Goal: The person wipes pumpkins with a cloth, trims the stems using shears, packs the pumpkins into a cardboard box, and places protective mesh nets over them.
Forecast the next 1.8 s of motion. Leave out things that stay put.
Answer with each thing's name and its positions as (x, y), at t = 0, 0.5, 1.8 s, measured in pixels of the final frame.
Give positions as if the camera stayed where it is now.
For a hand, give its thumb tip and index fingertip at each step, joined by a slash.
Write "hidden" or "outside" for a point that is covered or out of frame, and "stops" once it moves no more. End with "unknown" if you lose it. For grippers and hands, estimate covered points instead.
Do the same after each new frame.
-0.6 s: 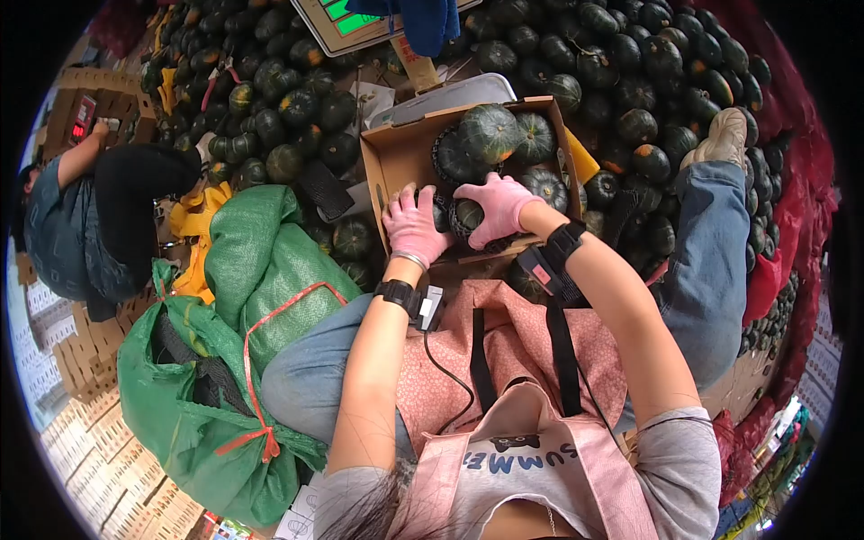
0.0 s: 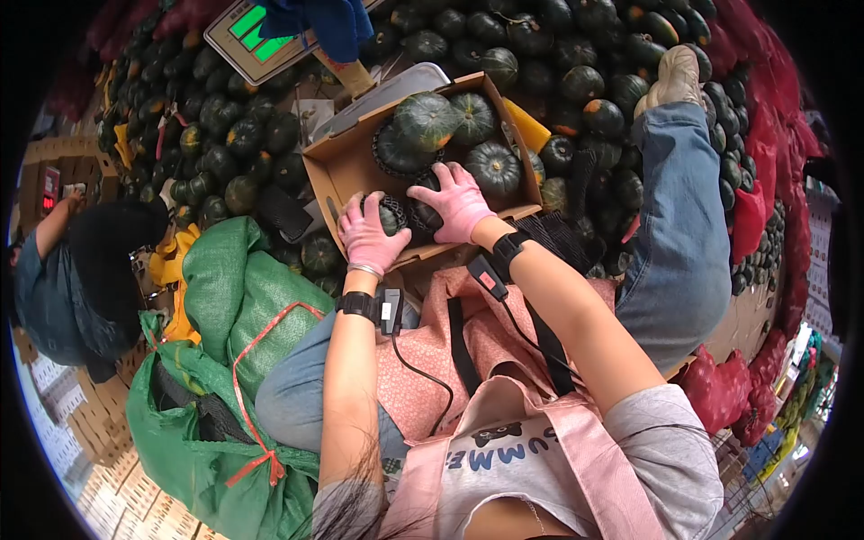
dark green pumpkin in black mesh: (429, 205) (447, 204) (447, 204)
left hand: (406, 234)/(379, 193) (408, 162)/(372, 148) (422, 289)/(415, 277)
right hand: (442, 233)/(412, 190) (598, 149)/(614, 158) (443, 305)/(432, 272)

